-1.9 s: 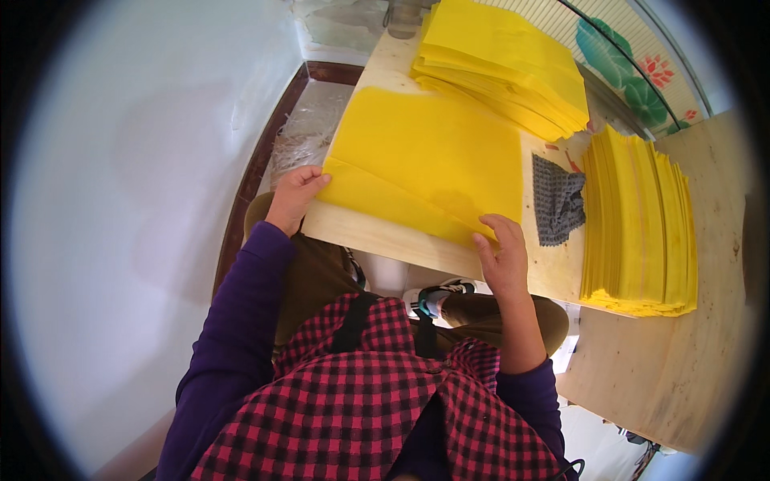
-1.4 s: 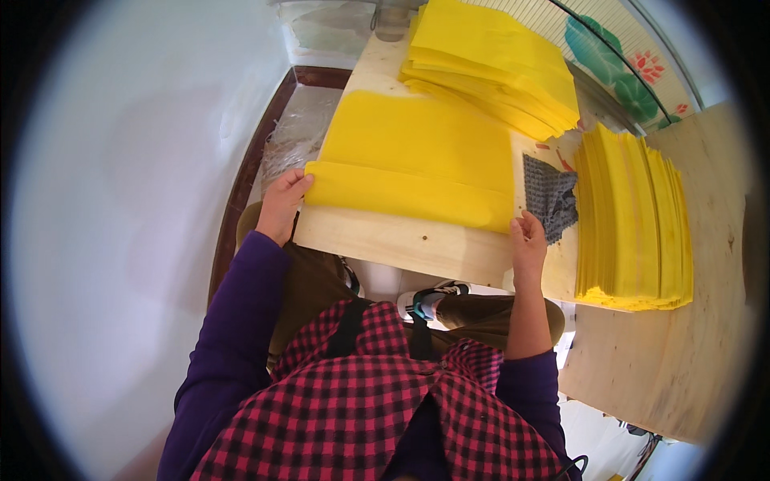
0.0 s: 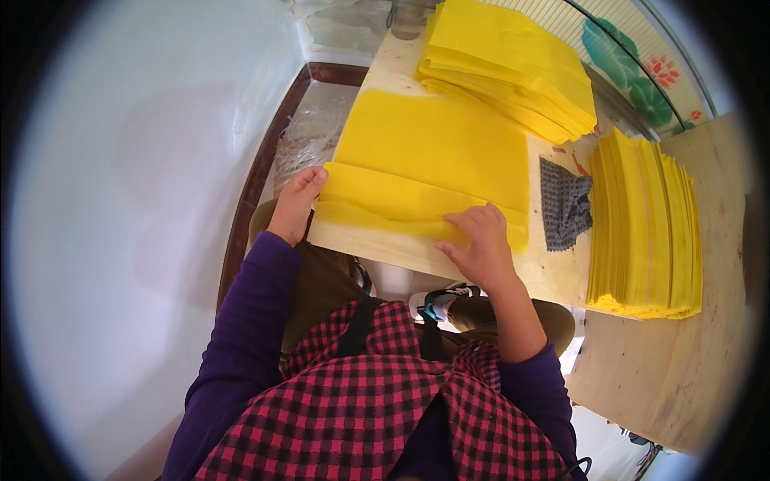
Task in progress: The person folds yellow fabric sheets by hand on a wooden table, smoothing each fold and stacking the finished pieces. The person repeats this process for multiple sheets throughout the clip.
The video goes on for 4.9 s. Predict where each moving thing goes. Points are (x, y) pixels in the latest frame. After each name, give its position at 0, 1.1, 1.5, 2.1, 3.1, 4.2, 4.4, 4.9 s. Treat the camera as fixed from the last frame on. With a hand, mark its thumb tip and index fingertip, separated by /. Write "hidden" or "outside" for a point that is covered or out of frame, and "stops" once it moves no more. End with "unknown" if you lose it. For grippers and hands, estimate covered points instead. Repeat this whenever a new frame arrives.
yellow fabric sheets being folded: (430, 171) (426, 187) (424, 188) (425, 187) (426, 188) (430, 189) stops
left hand: (328, 176)/(334, 173) (330, 182)/(334, 180) (333, 185)/(335, 182) (338, 196)/(338, 181) (329, 183)/(332, 179) (333, 192)/(324, 157) (335, 192)/(323, 154) (330, 186)/(319, 148)
right hand: (442, 246)/(451, 218) (427, 263)/(428, 253) (422, 277)/(427, 260) (422, 256)/(428, 221) (423, 272)/(425, 261) (509, 215)/(510, 214) (516, 221)/(519, 207) (527, 219)/(531, 202)

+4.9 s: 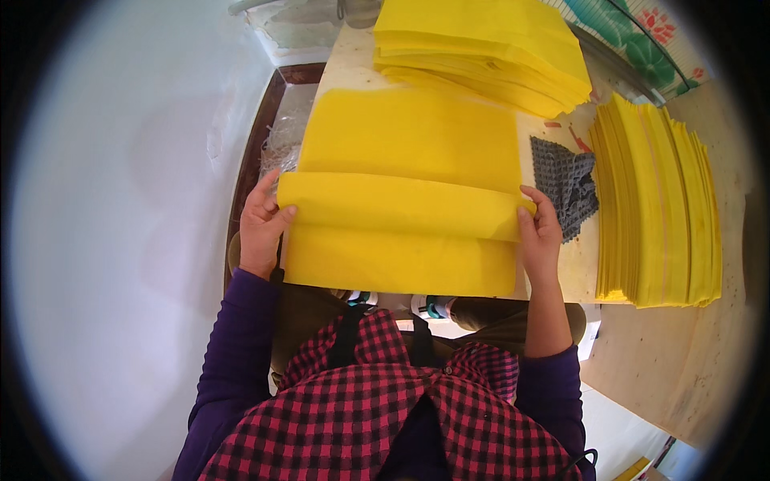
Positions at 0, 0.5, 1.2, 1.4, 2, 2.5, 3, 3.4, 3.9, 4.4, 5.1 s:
left hand: (295, 207)/(279, 169) (297, 186)/(286, 158) (294, 187)/(293, 168) (296, 190)/(296, 171) (297, 180)/(297, 164) (297, 181)/(297, 165) (293, 168)/(292, 152) (303, 176)/(301, 157) stops
right hand: (520, 212)/(523, 191) (514, 196)/(518, 179) (515, 197)/(520, 182) (515, 199)/(521, 183) (515, 203)/(521, 187) (515, 204)/(521, 187) (514, 204)/(521, 187) (513, 203)/(520, 187) (513, 198)/(522, 180) (509, 200)/(519, 183) (306, 231)/(330, 179)

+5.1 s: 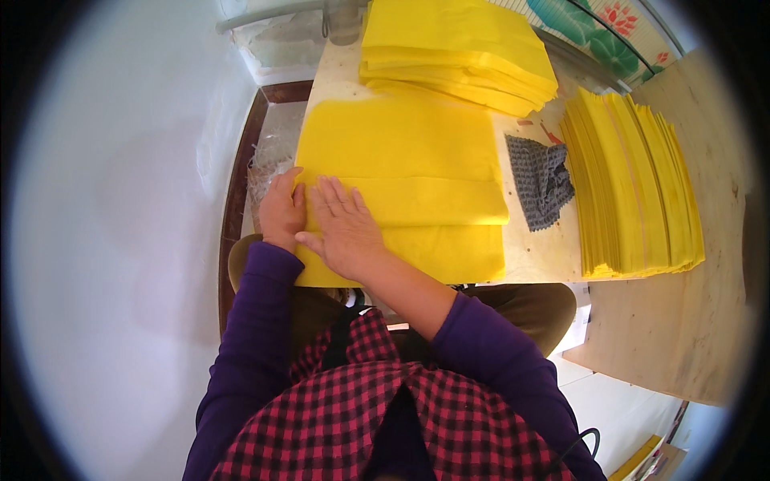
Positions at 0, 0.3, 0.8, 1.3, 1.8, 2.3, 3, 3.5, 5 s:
right hand: (305, 235)/(325, 186) (411, 216)/(441, 181) (457, 214)/(491, 188) unknown

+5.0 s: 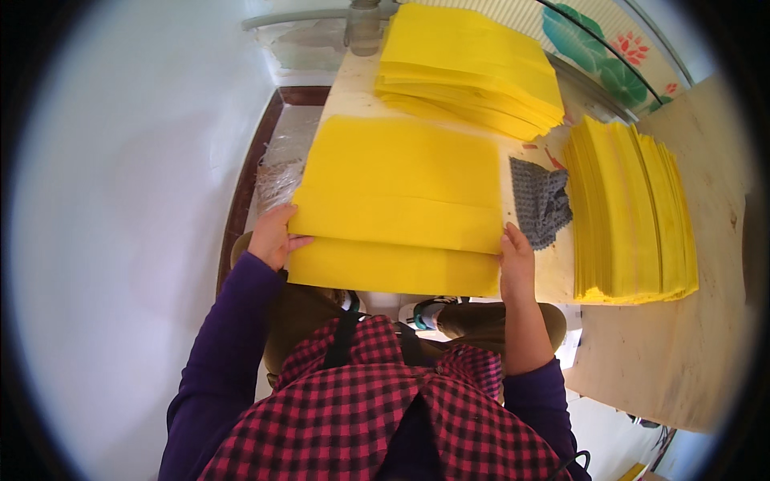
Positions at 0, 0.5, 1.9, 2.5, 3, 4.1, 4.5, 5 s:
yellow fabric sheets being folded: (399, 202) (396, 202) (400, 201) (381, 200) stops
left hand: (295, 206)/(304, 203) (296, 212)/(297, 199) (299, 219)/(295, 212) (301, 234)/(302, 229) (305, 243)/(309, 212) (302, 244)/(305, 218) (295, 225)/(288, 190) (282, 207)/(289, 186)
right hand: (502, 236)/(504, 224) (498, 239)/(502, 224) (492, 242)/(506, 217) (434, 236)/(426, 189) (420, 225)/(420, 215) (419, 225)/(422, 214) (424, 224)/(422, 210) (423, 220)/(423, 202)

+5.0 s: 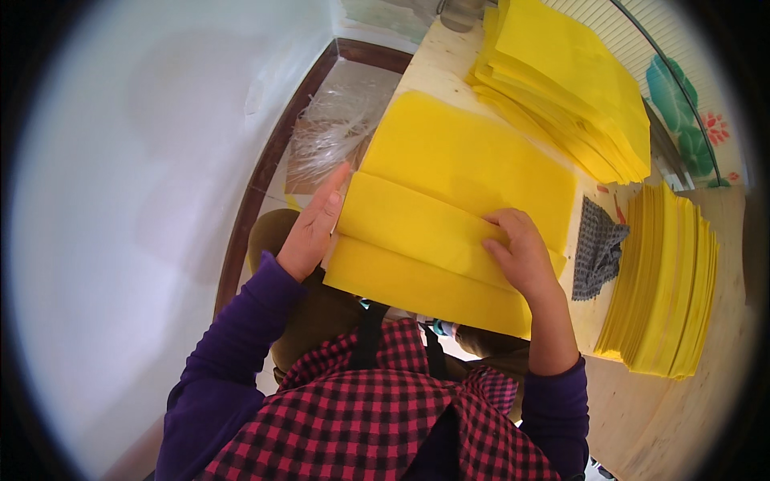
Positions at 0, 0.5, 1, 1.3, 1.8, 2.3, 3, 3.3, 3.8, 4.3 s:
left hand: (334, 194)/(344, 165) (399, 252)/(409, 205) (341, 247)/(358, 242) (347, 231)/(365, 231) (349, 219)/(361, 219) (343, 211)/(356, 209) (381, 129)/(387, 133) (383, 124)/(388, 123) (387, 123)/(393, 117) (378, 133)/(383, 124)
right hand: (488, 243)/(493, 223) (464, 285)/(482, 242) (546, 305)/(529, 299) (548, 293)/(532, 294) (549, 285)/(535, 287) (555, 270)/(547, 267) (562, 218)/(559, 222) (562, 211)/(560, 210) (560, 201)/(562, 202) (567, 211)/(571, 209)

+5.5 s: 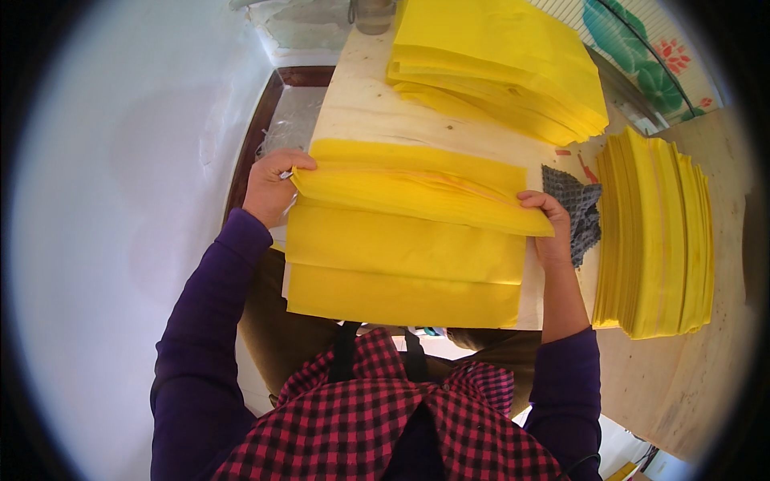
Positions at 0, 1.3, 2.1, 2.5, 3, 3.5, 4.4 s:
left hand: (306, 177)/(311, 168) (431, 200)/(430, 163) (411, 221)/(416, 189) (415, 226)/(417, 193) (394, 198)/(386, 163) (383, 220)/(382, 184) (376, 229)/(376, 194)
right hand: (524, 208)/(525, 203) (529, 220)/(520, 213) (525, 219)/(530, 204) (519, 220)/(528, 202) (519, 223)/(526, 206) (524, 229)/(530, 209) (526, 226)/(533, 204)

